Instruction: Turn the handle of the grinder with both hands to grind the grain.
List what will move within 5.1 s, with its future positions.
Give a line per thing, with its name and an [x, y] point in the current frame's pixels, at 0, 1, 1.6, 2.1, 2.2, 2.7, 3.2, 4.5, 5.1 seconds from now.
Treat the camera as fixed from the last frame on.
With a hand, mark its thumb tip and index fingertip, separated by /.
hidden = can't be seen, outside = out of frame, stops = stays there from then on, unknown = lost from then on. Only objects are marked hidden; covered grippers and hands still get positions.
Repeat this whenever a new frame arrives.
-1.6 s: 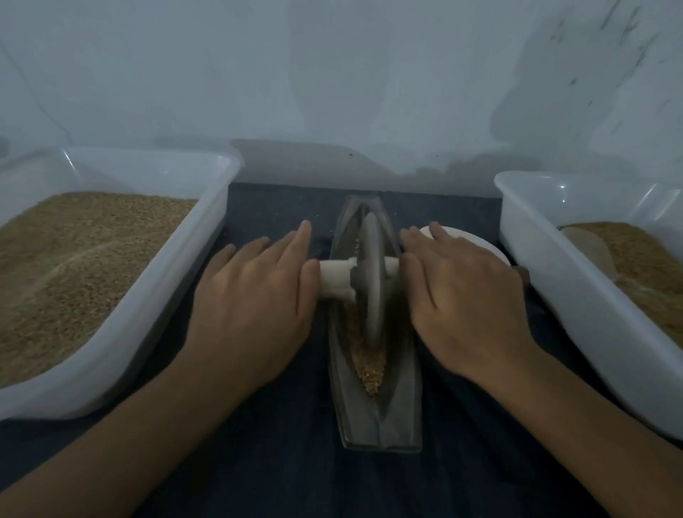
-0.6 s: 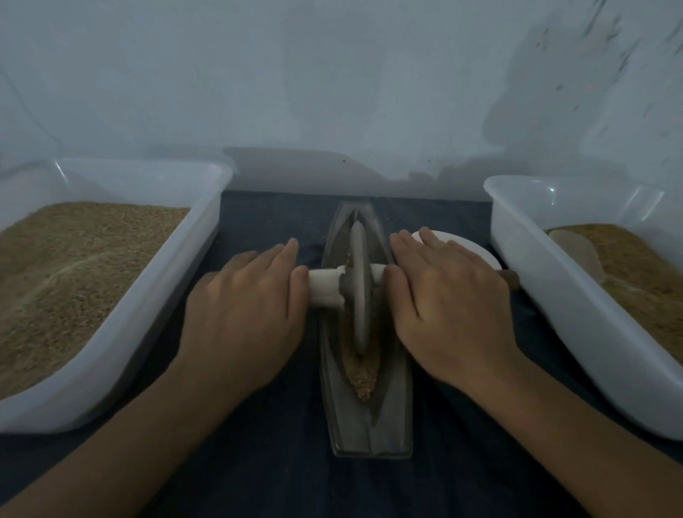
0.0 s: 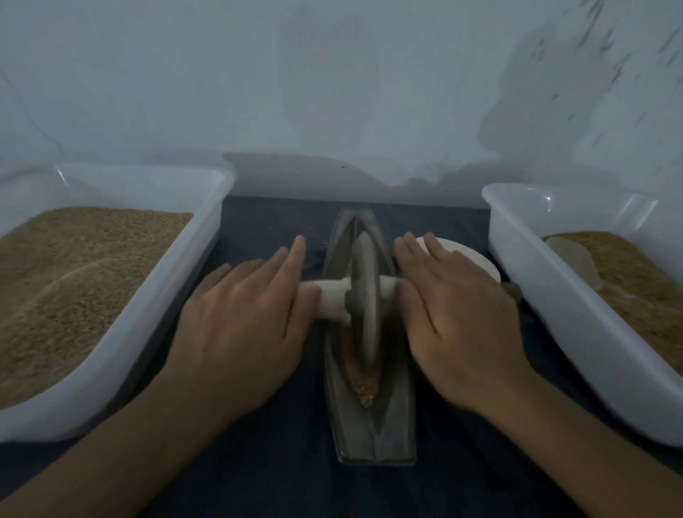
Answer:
metal grinding wheel with white-wrapped handle: [366, 298] [361, 284] [365, 305] [362, 232] [363, 260] [365, 250] [369, 301] [357, 253] [367, 241]
left hand: [306, 283]/[294, 243] [304, 289]/[285, 277] [312, 291]/[293, 242] [332, 214]/[308, 193] [329, 239]/[306, 208] [332, 222]/[308, 223] [320, 293]/[293, 243] [319, 237]/[298, 244] [338, 209]/[310, 206]
right hand: [406, 275]/[400, 245] [389, 248]/[384, 235] [403, 282]/[404, 250] [387, 209]/[386, 230] [390, 233]/[385, 223] [393, 219]/[391, 234] [417, 286]/[402, 247] [389, 223]/[398, 261] [396, 212]/[402, 247]

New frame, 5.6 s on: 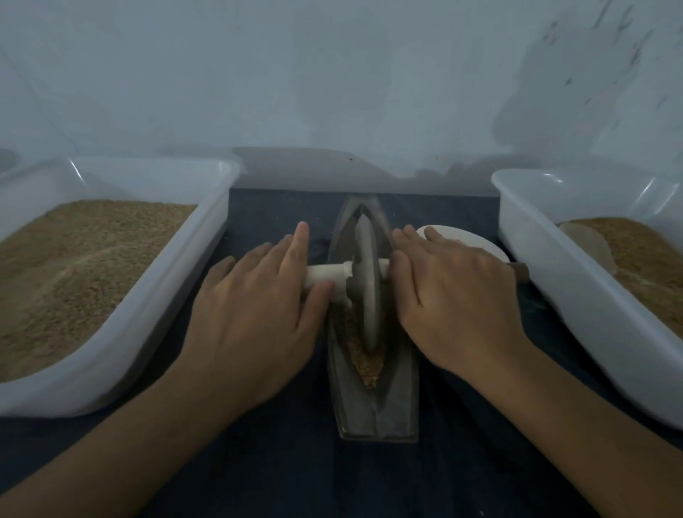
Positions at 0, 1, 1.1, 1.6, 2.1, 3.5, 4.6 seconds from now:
metal grinding wheel with white-wrapped handle: [367, 281] [366, 230] [364, 220] [371, 276] [370, 253] [368, 225] [372, 281]
left hand: [322, 277]/[297, 228] [331, 203]/[313, 194] [326, 197]/[309, 203] [327, 266]/[308, 218] [327, 237]/[308, 214] [327, 202]/[312, 224] [323, 267]/[312, 221]
right hand: [402, 251]/[400, 245] [394, 196]/[396, 221] [392, 188]/[399, 223] [402, 247]/[402, 225] [399, 229]/[397, 217] [395, 198]/[398, 207] [401, 262]/[400, 226]

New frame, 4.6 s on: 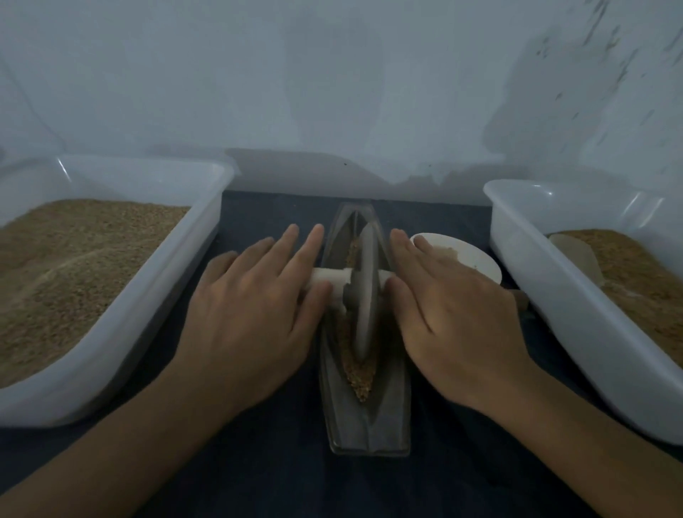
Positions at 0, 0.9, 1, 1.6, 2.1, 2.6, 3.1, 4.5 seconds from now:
metal grinding wheel with white-wrapped handle: [366, 289] [362, 284] [356, 265] [368, 288] [359, 224] [360, 270] [355, 240] [358, 250]
left hand: [317, 275]/[306, 228] [314, 271]/[302, 241] [316, 253]/[307, 238] [318, 265]/[293, 231] [322, 201]/[299, 225] [316, 253]/[287, 279] [313, 232]/[298, 237] [313, 238]/[301, 243]
right hand: [395, 272]/[395, 235] [404, 246]/[391, 229] [409, 223]/[410, 250] [433, 258]/[422, 286] [406, 194]/[418, 232] [420, 245]/[429, 272] [410, 215]/[424, 239] [416, 214]/[428, 250]

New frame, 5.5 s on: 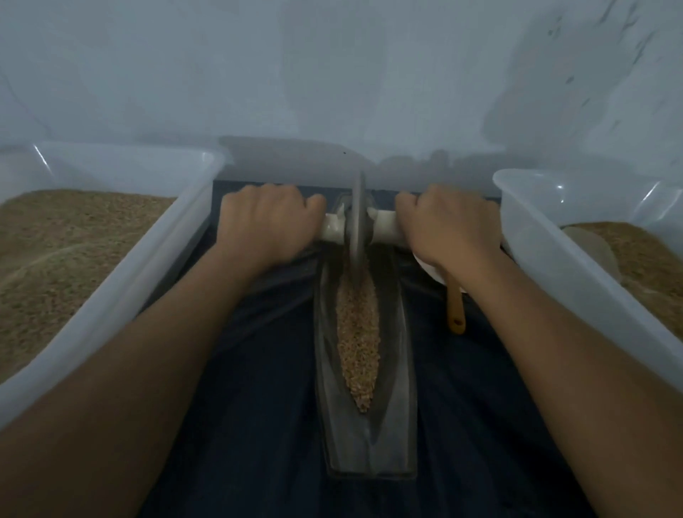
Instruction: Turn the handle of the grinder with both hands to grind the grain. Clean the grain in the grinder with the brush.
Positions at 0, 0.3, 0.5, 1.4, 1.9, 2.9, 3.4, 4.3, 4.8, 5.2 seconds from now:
metal grinding wheel with white-wrapped handle: [359, 226] [365, 243] [358, 271] [361, 273] [351, 228] [368, 240] [358, 264] [360, 262] [353, 239] [332, 216]
left hand: [304, 206]/[292, 209] [310, 225]/[302, 232] [300, 255]/[286, 275] [302, 253]/[285, 271] [301, 221]/[293, 223] [309, 220]/[297, 233] [304, 244]/[289, 264] [302, 249]/[286, 269] [304, 229]/[284, 250] [280, 203]/[278, 265]
right hand: [417, 201]/[427, 223] [429, 221]/[436, 256] [434, 240]/[441, 292] [441, 247]/[446, 290] [414, 206]/[427, 215] [429, 215]/[436, 256] [425, 225]/[441, 272] [425, 235]/[440, 272] [459, 231]/[464, 234] [476, 313]/[443, 283]

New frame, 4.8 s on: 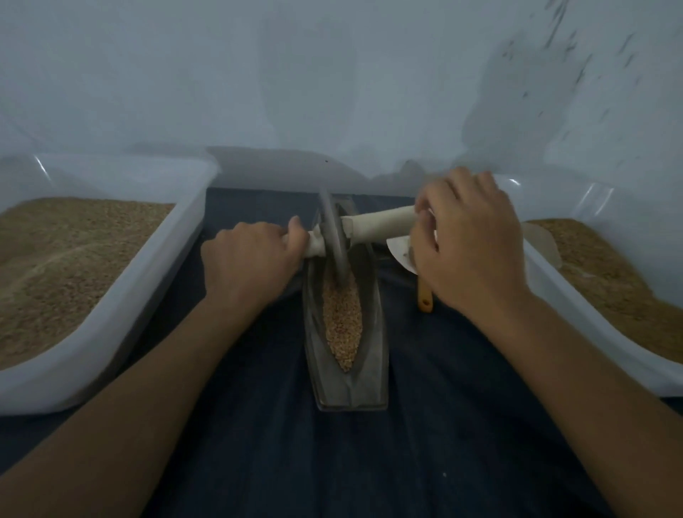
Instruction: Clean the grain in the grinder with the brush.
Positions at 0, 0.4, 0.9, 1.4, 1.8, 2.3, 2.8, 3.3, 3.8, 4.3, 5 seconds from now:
metal grinding wheel with white-wrapped handle: [334, 234] [316, 215] [301, 204] [297, 200] [297, 198] [301, 201] [301, 203] [310, 207] [315, 213] stops
orange-handled brush: [424, 284] [423, 272] [423, 199] [362, 211] [381, 220] [363, 244] [357, 240] [387, 247] [379, 247] [382, 253] [376, 270]
left hand: [291, 227]/[273, 247] [270, 204]/[269, 260] [251, 211]/[261, 249] [249, 215]/[259, 248] [246, 212]/[266, 248] [246, 210]/[264, 246] [247, 213]/[266, 249] [256, 214]/[271, 252] [262, 217]/[270, 258] stops
right hand: [421, 223]/[425, 227] [442, 296]/[414, 272] [434, 184]/[439, 186] [376, 199]/[377, 214] [404, 184]/[408, 215] [379, 216]/[385, 243] [373, 213]/[381, 245] [406, 195]/[416, 222] [396, 205]/[410, 231] [398, 209]/[412, 240] [388, 224]/[392, 248]

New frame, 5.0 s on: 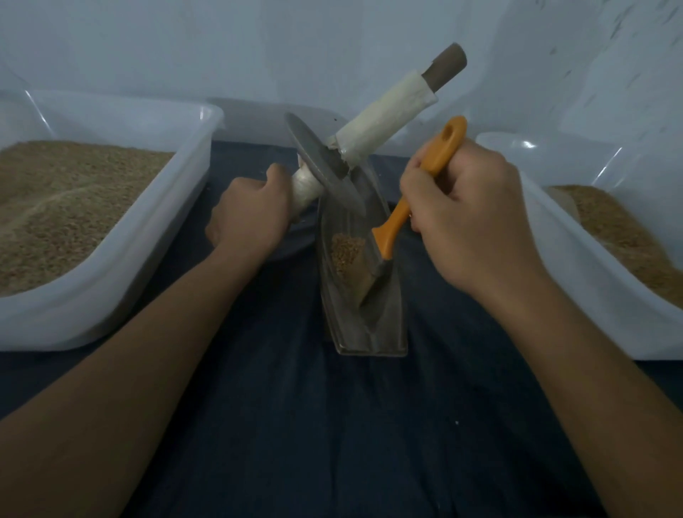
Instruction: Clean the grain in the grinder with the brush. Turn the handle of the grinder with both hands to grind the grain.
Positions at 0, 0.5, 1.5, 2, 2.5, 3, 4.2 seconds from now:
metal grinding wheel with white-wrapped handle: [326, 164] [324, 166] [320, 178] [334, 193] [351, 206] [356, 210] [356, 220]
orange-handled brush: [403, 211] [402, 205] [491, 153] [446, 236] [446, 250] stops
left hand: [273, 164]/[282, 207] [270, 163]/[277, 208] [266, 163]/[267, 209] [275, 164]/[268, 216] [292, 165]/[273, 208] [295, 210]/[288, 190] [305, 199]/[288, 221]
right hand: [414, 168]/[416, 196] [413, 165]/[411, 190] [504, 132]/[492, 138] [479, 253]/[437, 223] [389, 162]/[414, 197] [398, 176]/[421, 208] [411, 185]/[429, 233]

